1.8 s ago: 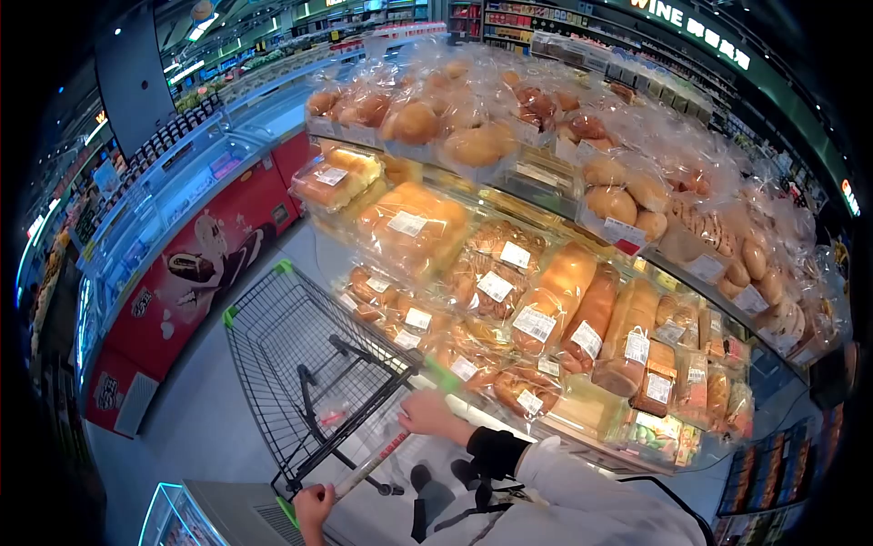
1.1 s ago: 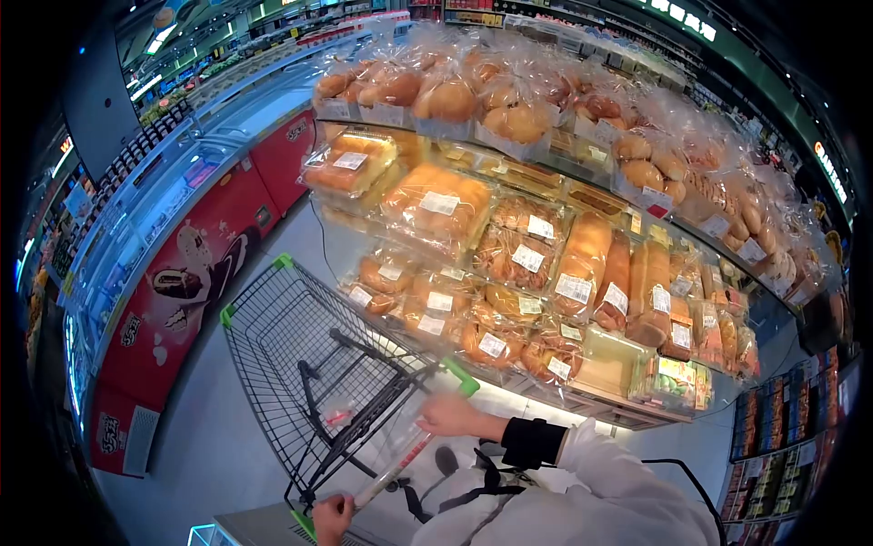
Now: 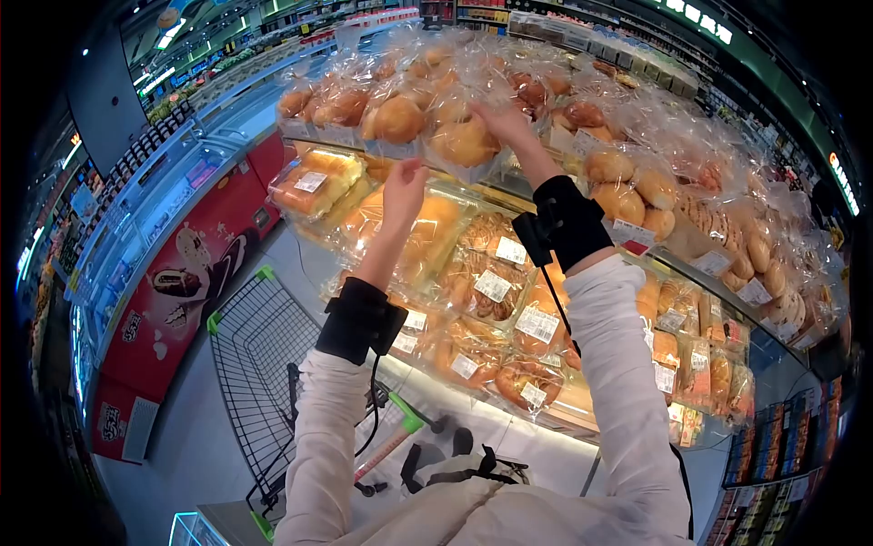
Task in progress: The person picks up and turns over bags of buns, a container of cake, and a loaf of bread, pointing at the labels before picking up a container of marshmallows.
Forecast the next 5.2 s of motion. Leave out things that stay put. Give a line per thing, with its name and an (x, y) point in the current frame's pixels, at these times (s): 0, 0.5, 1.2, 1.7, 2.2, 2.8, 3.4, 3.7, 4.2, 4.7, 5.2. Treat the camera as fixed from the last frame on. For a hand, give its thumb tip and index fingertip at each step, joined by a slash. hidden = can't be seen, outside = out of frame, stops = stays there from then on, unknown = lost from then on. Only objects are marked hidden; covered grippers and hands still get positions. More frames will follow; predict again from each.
clear bag of golden round buns: (464, 136) (466, 138) (472, 173) (470, 194) (460, 205) (458, 206) (458, 206) (441, 228) (425, 259) (418, 255) (406, 266)
left hand: (426, 167)/(419, 160) (429, 183)/(427, 175) (435, 199)/(417, 179) (419, 223)/(418, 203) (404, 236)/(419, 222) (407, 240)/(403, 225) (409, 246)/(401, 231) (395, 254)/(408, 241) (391, 285)/(379, 262) (399, 280)/(375, 258) (391, 304)/(366, 275)
right hand: (465, 107)/(480, 102) (468, 96)/(478, 98) (509, 101)/(494, 107) (489, 119)/(474, 128) (470, 135)/(457, 149) (466, 137)/(451, 152) (465, 141)/(451, 156) (458, 161)/(446, 172) (453, 214)/(448, 208) (447, 242)/(449, 234) (436, 234)/(442, 230)

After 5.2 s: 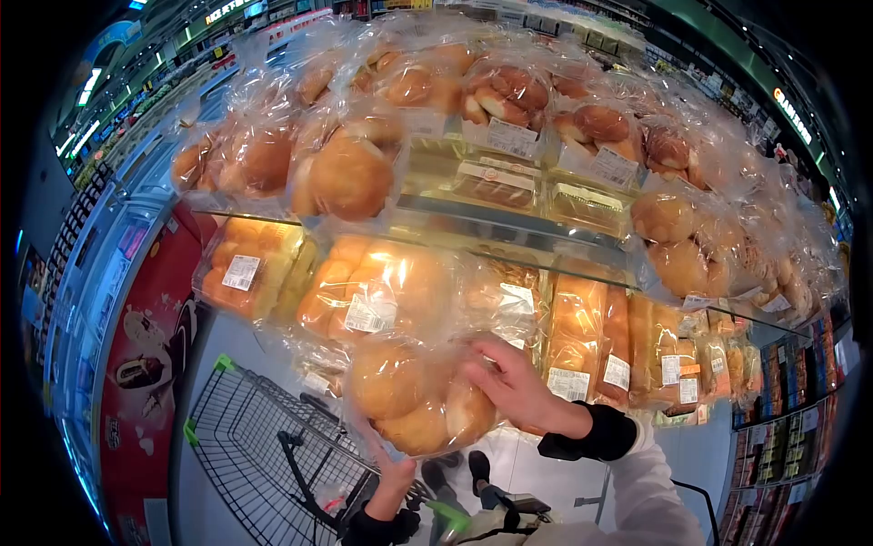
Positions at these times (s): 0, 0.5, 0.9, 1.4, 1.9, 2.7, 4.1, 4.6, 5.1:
clear bag of golden round buns: (416, 396) (405, 333) (507, 210) (521, 172) (531, 177) stops
clear bag of browned oval buns: (348, 171) (348, 171) (348, 171) (348, 171) (341, 176) (326, 293) (362, 381) (364, 430) (358, 445)
left hand: (417, 456)/(360, 402) (405, 408)/(313, 361) (484, 278)/(438, 228) (492, 217)/(463, 174) (393, 210)/(292, 194) (307, 365)/(274, 316) (361, 442)/(304, 387) (369, 478)/(309, 417) (374, 488)/(313, 424)
right hand: (461, 368)/(460, 348) (498, 324)/(501, 292) (576, 167)/(571, 158) (568, 136)/(568, 131) (594, 254)/(608, 222) (517, 405)/(506, 387) (445, 428)/(456, 362) (397, 389)/(390, 331) (370, 408)/(360, 378)

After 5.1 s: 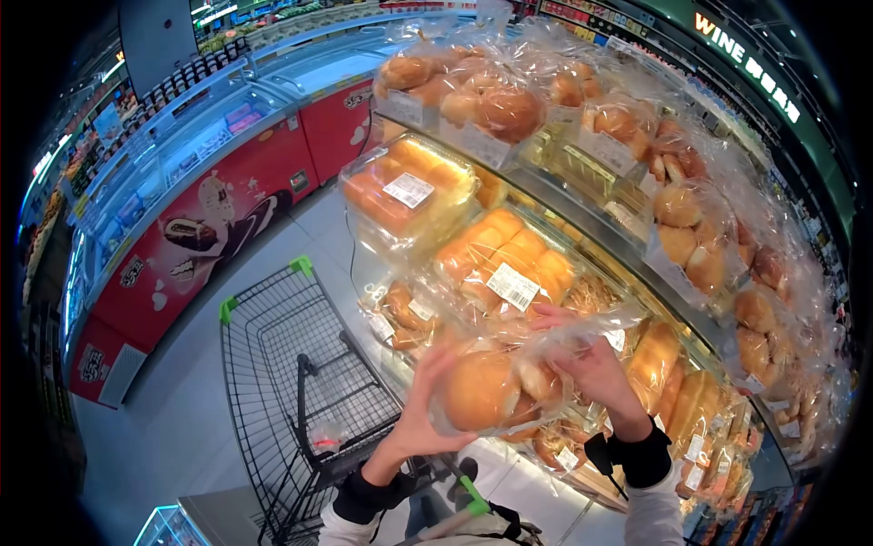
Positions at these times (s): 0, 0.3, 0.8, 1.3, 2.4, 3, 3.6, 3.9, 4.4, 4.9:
clear bag of browned oval buns: (498, 389) (490, 389) (493, 388) (504, 383) (539, 349) (552, 354) (598, 217) (604, 176) (588, 154) (600, 162)
left hand: (475, 438)/(453, 355) (470, 436)/(449, 355) (474, 432)/(456, 351) (491, 427)/(472, 344) (488, 396)/(453, 340) (506, 397)/(472, 346) (564, 329)/(526, 254) (543, 337)/(526, 284) (533, 353)/(511, 301) (589, 147)/(584, 118)
right hand: (546, 354)/(538, 328) (537, 351)/(527, 329) (536, 353)/(528, 327) (549, 352)/(547, 334) (612, 347)/(627, 319) (633, 355)/(644, 335) (698, 210)/(691, 204) (653, 129)/(657, 135) (617, 121)/(634, 124) (635, 341)/(646, 319)

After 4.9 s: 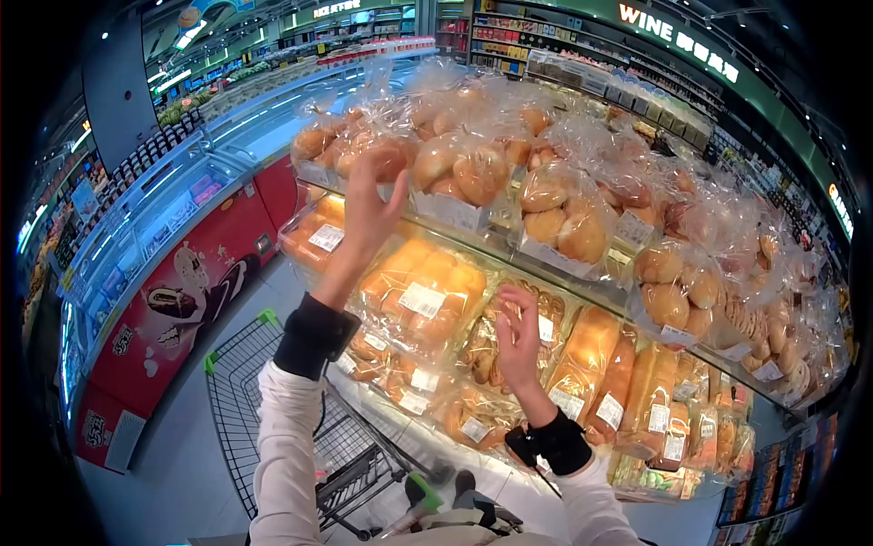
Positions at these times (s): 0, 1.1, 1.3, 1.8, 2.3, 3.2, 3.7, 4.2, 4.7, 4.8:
left hand: (404, 175)/(394, 155) (441, 75)/(434, 59) (438, 86)/(437, 59) (428, 66)/(429, 67) (407, 47)/(409, 46) (409, 32)/(411, 22) (367, 201)/(323, 179) (391, 204)/(330, 176) (395, 200)/(337, 172) (393, 205)/(342, 182)
right hand: (499, 316)/(505, 296) (539, 325)/(531, 323) (543, 321)/(534, 320) (546, 326)/(539, 322) (552, 330)/(543, 324) (549, 318)/(541, 312) (530, 344)/(521, 341) (523, 371)/(515, 366) (521, 382)/(514, 378) (516, 381)/(510, 376)

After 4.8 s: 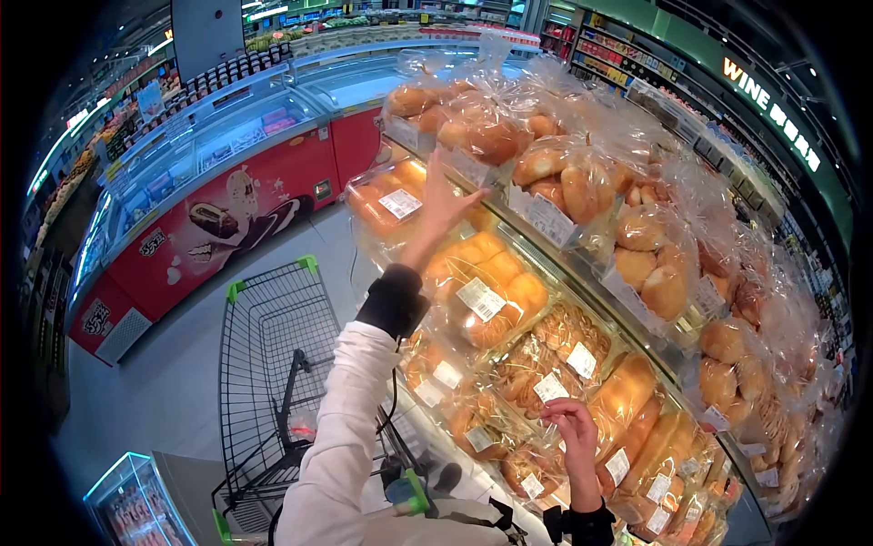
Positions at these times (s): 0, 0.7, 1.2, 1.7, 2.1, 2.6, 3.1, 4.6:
left hand: (483, 192)/(436, 151) (386, 388)/(393, 367) (354, 372)/(364, 360) (374, 392)/(385, 378) (446, 388)/(450, 354) (559, 237)/(499, 180) (573, 240)/(518, 169) (601, 275)/(588, 233)
right hand: (558, 417)/(553, 410) (409, 367)/(389, 364) (386, 367)/(364, 357) (398, 382)/(381, 375) (493, 395)/(481, 393) (633, 428)/(625, 423) (644, 391)/(637, 388) (651, 363)/(686, 333)

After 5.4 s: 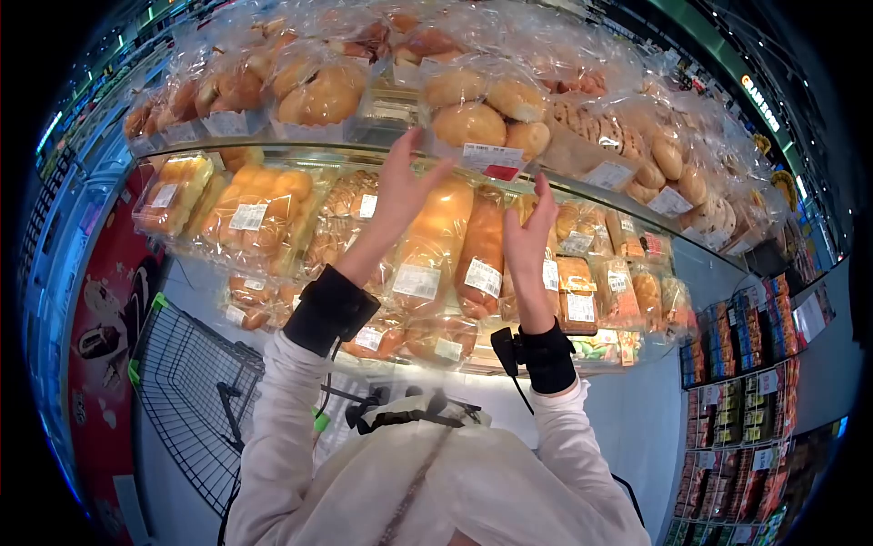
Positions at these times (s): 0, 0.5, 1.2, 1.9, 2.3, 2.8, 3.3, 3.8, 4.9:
wire shopping cart with green corners: (211, 403) (211, 403) (211, 403) (211, 403) (211, 403) (219, 412) (230, 427) (242, 445) (385, 481)
bag of pale buns with red sticker: (486, 117) (480, 102) (446, 97) (464, 99) stops
left hand: (450, 165)/(419, 130) (440, 132)/(417, 118) (416, 145)/(391, 117) (371, 175)/(363, 150) (249, 395)/(239, 385) (268, 517)/(270, 520) (302, 521)/(288, 517) (340, 520)/(325, 517) (441, 419)/(424, 406)
right hand: (512, 207)/(542, 177) (503, 193)/(528, 153) (458, 181)/(491, 145) (454, 227)/(473, 183) (323, 372)/(307, 358) (307, 475)/(295, 462) (320, 470)/(315, 458) (359, 470)/(350, 456) (624, 298)/(626, 278)

